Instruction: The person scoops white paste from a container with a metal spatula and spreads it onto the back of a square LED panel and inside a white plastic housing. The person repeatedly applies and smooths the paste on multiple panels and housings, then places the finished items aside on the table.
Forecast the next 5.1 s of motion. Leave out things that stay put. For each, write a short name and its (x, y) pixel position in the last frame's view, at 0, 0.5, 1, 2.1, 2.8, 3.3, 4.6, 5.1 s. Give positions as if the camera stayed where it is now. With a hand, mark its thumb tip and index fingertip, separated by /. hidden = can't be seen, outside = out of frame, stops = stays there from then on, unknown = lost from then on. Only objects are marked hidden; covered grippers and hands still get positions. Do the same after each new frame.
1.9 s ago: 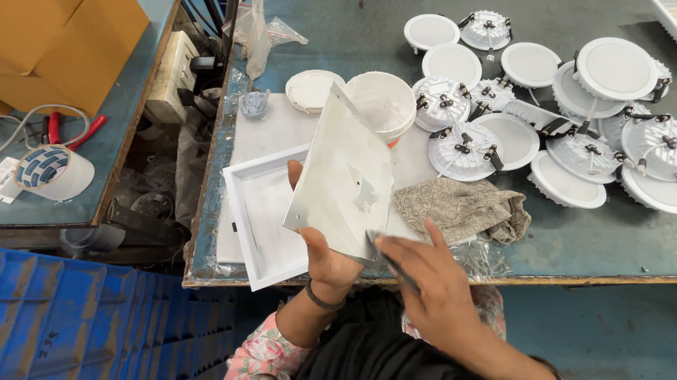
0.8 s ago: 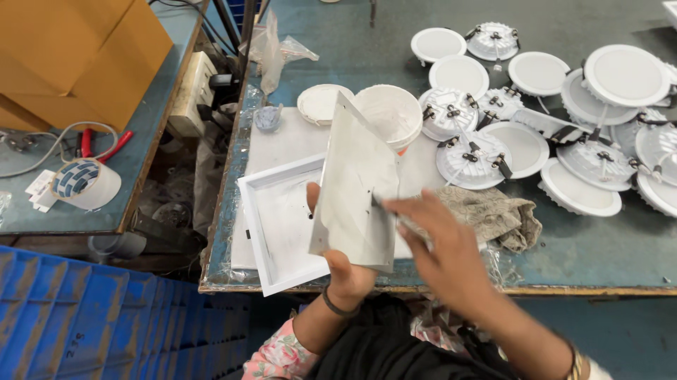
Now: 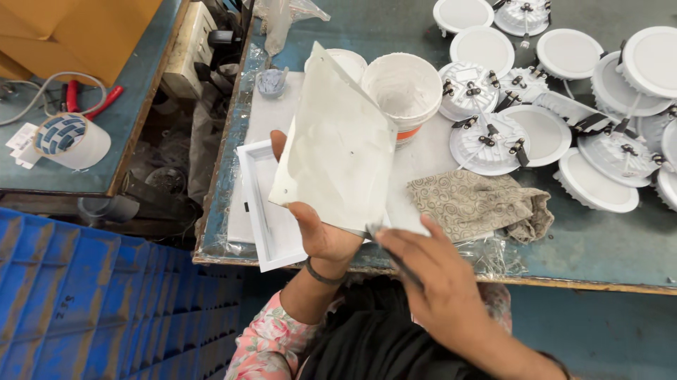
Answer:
square LED panel: (336, 146) (242, 165) (249, 213) (275, 176) (287, 166) (256, 155) (336, 207) (392, 94)
square white plastic housing: (277, 206) (277, 206) (277, 206) (277, 206) (277, 206) (242, 150) (336, 207) (315, 127)
flat metal spatula: (394, 256) (464, 176) (414, 109) (445, 182) (437, 196) (426, 202) (527, 249) (579, 248)
left hand: (293, 202)/(281, 133) (162, 191)/(193, 123) (216, 219)/(268, 160) (278, 248)/(300, 243) (263, 248)/(271, 239) (265, 245)/(289, 205) (345, 273)/(338, 226) (271, 161)/(251, 140)
right hand: (402, 263)/(382, 232) (468, 184)/(451, 150) (442, 117)/(427, 71) (461, 198)/(470, 157) (451, 204)/(459, 173) (439, 213)/(451, 178) (553, 276)/(551, 227) (606, 280)/(605, 231)

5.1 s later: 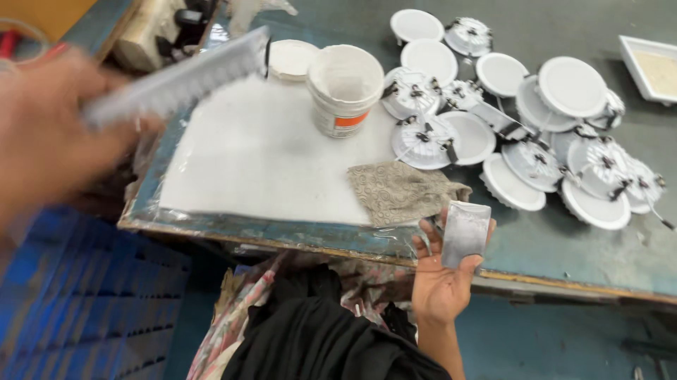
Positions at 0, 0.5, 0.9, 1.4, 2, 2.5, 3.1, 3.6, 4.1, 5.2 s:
square LED panel: (300, 81) (351, 21) outside outside outside outside outside outside hidden hidden
square white plastic housing: (180, 80) (316, 7) outside outside stops
flat metal spatula: (465, 234) (453, 197) (467, 234) (443, 212) (442, 197) (429, 74) (417, 79) (414, 75) (414, 85) (506, 181)
beige patterned rag: (407, 193) (407, 193) (407, 193) (407, 193) (407, 193) (426, 207) (429, 200) (431, 196) (438, 198) (426, 189)
right hand: (480, 261)/(489, 221) (454, 220)/(476, 192) (462, 218)/(488, 203) (444, 233)/(463, 212) (461, 213)/(464, 184) (435, 90)/(438, 67) (422, 87)/(421, 69) (422, 86)/(418, 72) (419, 91)/(404, 74) (546, 184)/(551, 154)

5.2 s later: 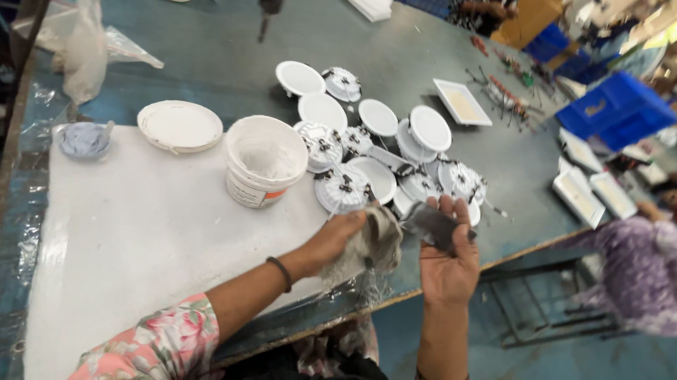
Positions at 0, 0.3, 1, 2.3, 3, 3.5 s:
flat metal spatula: (434, 227) (456, 253) (439, 291) (424, 311) (410, 289) (399, 271)
beige patterned rag: (368, 243) (361, 224) (346, 271) (486, 241) (445, 247) (429, 246)
left hand: (364, 214)/(378, 219) (332, 194)/(362, 205) (334, 239)/(360, 241) (480, 274)/(477, 248) (454, 226)/(429, 230) (442, 227)/(418, 234)
right hand: (466, 227)/(460, 202) (489, 265)/(483, 240) (444, 301)/(441, 277) (433, 291)/(434, 282) (436, 263)/(427, 250) (409, 257)/(405, 265)

